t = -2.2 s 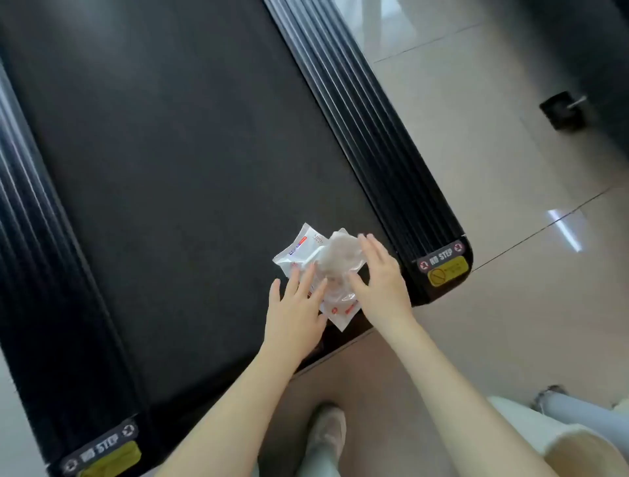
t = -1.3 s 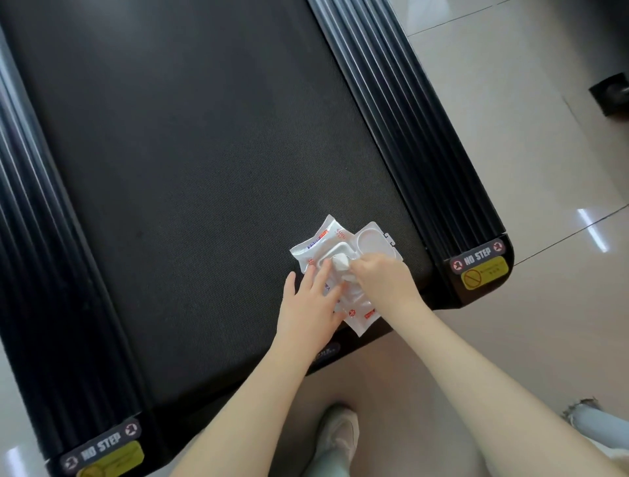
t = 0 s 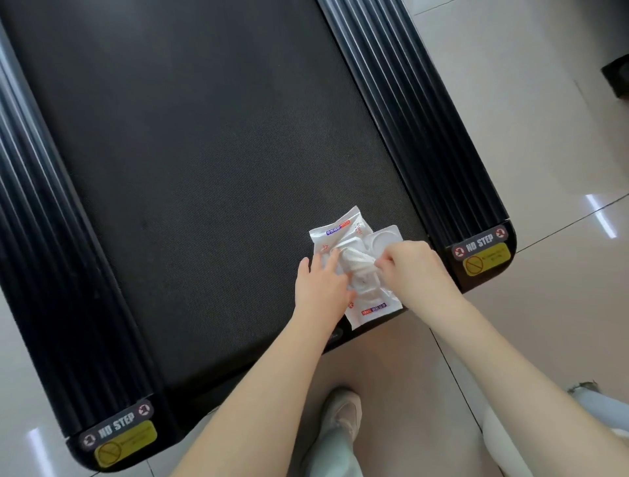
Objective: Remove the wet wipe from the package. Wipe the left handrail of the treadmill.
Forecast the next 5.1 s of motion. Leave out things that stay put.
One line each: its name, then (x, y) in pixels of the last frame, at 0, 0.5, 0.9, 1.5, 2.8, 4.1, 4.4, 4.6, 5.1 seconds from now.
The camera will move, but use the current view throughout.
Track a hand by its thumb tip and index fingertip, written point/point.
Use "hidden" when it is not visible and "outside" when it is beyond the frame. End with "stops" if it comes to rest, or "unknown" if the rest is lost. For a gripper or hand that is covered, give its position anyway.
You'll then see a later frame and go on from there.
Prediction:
white wet wipe: (361, 261) (371, 264) (397, 258) (428, 220) hidden hidden hidden hidden hidden
white wet wipe package with flip lid: (355, 269) (359, 272) (361, 271) (382, 290) hidden hidden hidden hidden hidden
left hand: (352, 283)/(344, 272) (371, 282)/(357, 237) (372, 278)/(353, 225) (309, 270)/(298, 232) unknown
right hand: (386, 253)/(401, 268) (387, 250)/(393, 271) (418, 238)/(422, 260) (449, 215)/(468, 237) unknown

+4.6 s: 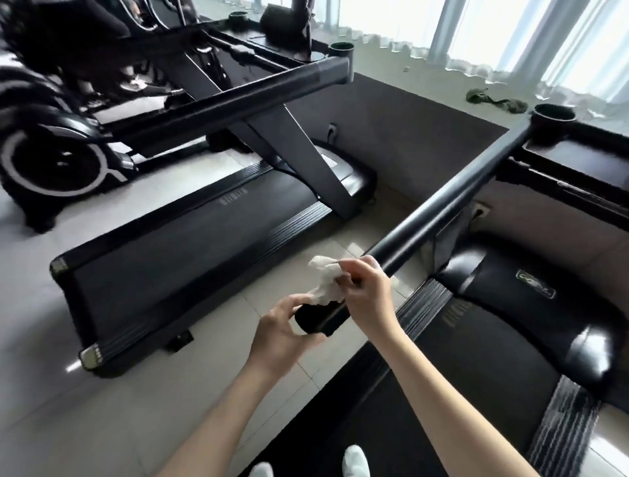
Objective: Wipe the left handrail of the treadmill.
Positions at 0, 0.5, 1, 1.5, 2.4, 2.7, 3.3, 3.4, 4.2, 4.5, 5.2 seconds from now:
white wet wipe: (327, 278) (319, 294) (298, 311) (318, 287) (314, 294) (311, 295) (340, 274) (331, 278) (346, 278) (348, 273) (354, 271)
left hand: (324, 338)/(314, 302) (322, 336)/(303, 305) (307, 338)/(292, 311) (301, 324)/(300, 311) (312, 326)/(297, 304) (313, 329)/(296, 304) (320, 320)/(309, 295) (318, 322)/(310, 295) (322, 315)/(317, 287) (324, 311)/(319, 288) (333, 301)/(324, 279)
right hand: (339, 279)/(330, 269) (324, 313)/(321, 305) (316, 322)/(301, 319) (323, 306)/(318, 291) (323, 293)/(314, 298) (321, 297)/(309, 302) (351, 286)/(338, 277) (341, 296)/(327, 288) (344, 282)/(342, 286) (352, 275)/(346, 277) (361, 273)/(350, 271)

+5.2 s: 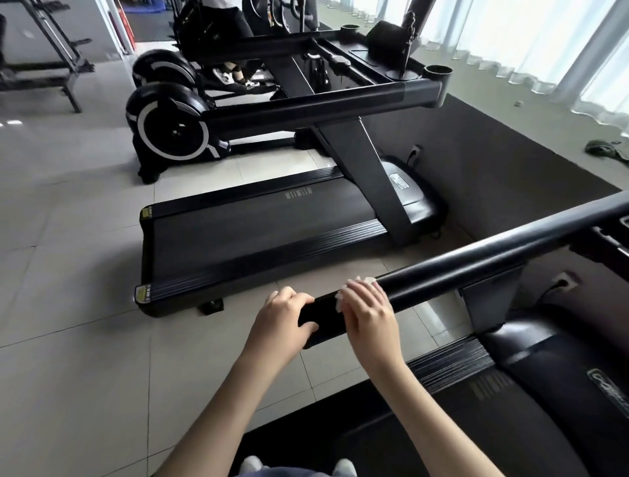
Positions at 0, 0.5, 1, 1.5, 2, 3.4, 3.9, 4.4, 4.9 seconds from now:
white wet wipe: (346, 294) (353, 293) (364, 286) (354, 290) (391, 283) (411, 278) (388, 285) (404, 270) (416, 269)
left hand: (314, 315)/(315, 292) (314, 313)/(314, 291) (327, 314)/(323, 286) (325, 314)/(322, 287) (339, 311)/(324, 290) (343, 328)/(327, 306) (365, 302)/(351, 276) stops
right hand: (351, 298)/(344, 292) (355, 301)/(351, 293) (365, 285)/(360, 287) (355, 291)/(349, 296) (386, 292)/(385, 280) (411, 288)/(402, 274) (393, 289)/(382, 279) (413, 260)/(406, 275) (410, 277)/(404, 270)

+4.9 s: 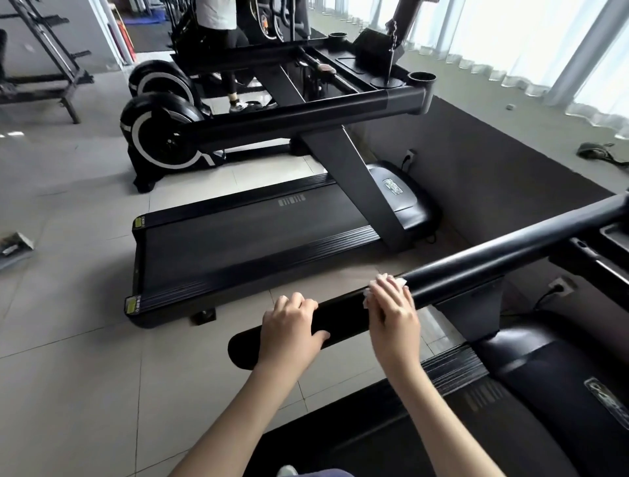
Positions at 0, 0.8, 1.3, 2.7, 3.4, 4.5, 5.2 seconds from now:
white wet wipe: (381, 286) (372, 290) (404, 280) (432, 275) (424, 268) (459, 266) (469, 252)
left hand: (330, 321)/(319, 294) (330, 322)/(317, 296) (325, 323)/(313, 300) (382, 300)/(371, 277) (392, 297)/(373, 278) (418, 318)/(406, 291) (420, 302)/(405, 285)
right hand: (374, 296)/(370, 287) (377, 291)/(371, 290) (408, 284)/(400, 277) (436, 288)/(426, 271) (435, 267)/(427, 271) (456, 279)/(446, 264) (476, 249)/(465, 257)

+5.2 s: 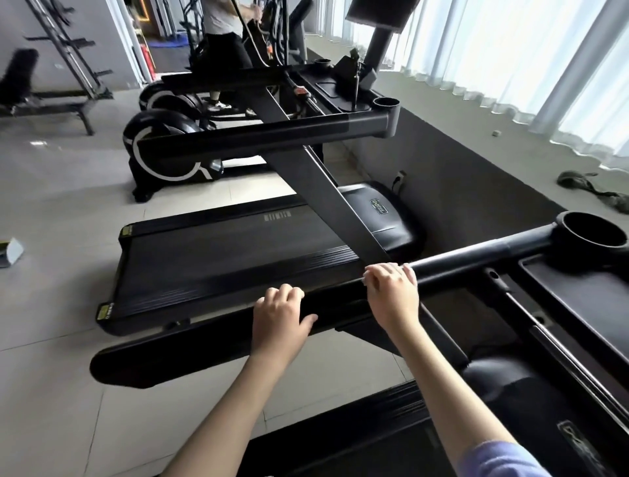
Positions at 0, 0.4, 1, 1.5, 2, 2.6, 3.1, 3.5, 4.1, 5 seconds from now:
white wet wipe: (368, 276) (377, 279) (407, 272) (387, 267) (397, 277) (425, 273) (413, 265) (425, 269) (447, 262) (465, 260)
left hand: (313, 325)/(299, 307) (336, 304)/(327, 276) (340, 323)/(332, 295) (342, 301)/(336, 275) (352, 291)/(338, 274) (377, 287)/(364, 270) (380, 288)/(364, 273) (399, 289)/(392, 261) (396, 287)/(390, 263) (391, 294)/(384, 273)
right hand: (372, 274)/(367, 282) (373, 287)/(369, 275) (402, 279)/(399, 271) (390, 265)/(385, 275) (403, 275)/(394, 269) (422, 283)/(421, 267) (420, 264)/(412, 267) (433, 269)/(423, 261) (441, 268)/(435, 260) (467, 270)/(458, 256)

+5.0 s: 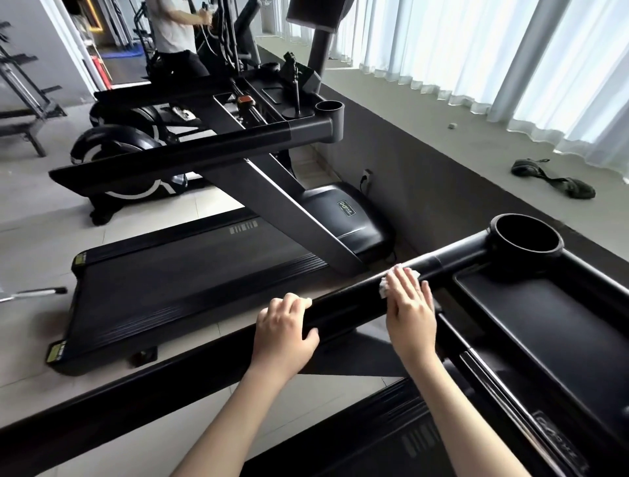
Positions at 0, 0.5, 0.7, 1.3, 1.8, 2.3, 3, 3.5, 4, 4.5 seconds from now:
white wet wipe: (394, 281) (404, 274) (398, 273) (406, 269) (416, 267) (419, 260) (446, 261) (433, 254) (461, 242) (447, 250)
left hand: (315, 329)/(308, 305) (319, 335)/(308, 316) (318, 334)/(308, 316) (372, 300)/(366, 271) (369, 302)/(363, 281) (375, 294)/(367, 276) (398, 284)/(395, 265) (415, 275)/(414, 260) (425, 274)/(422, 259) (422, 278)/(419, 263)
right hand: (395, 293)/(388, 276) (398, 282)/(394, 271) (405, 274)/(396, 270) (406, 281)/(402, 270) (417, 274)/(413, 268) (424, 261)/(420, 259) (447, 268)/(447, 257) (437, 255)/(431, 257) (464, 244)/(456, 245) (448, 261)/(439, 255)

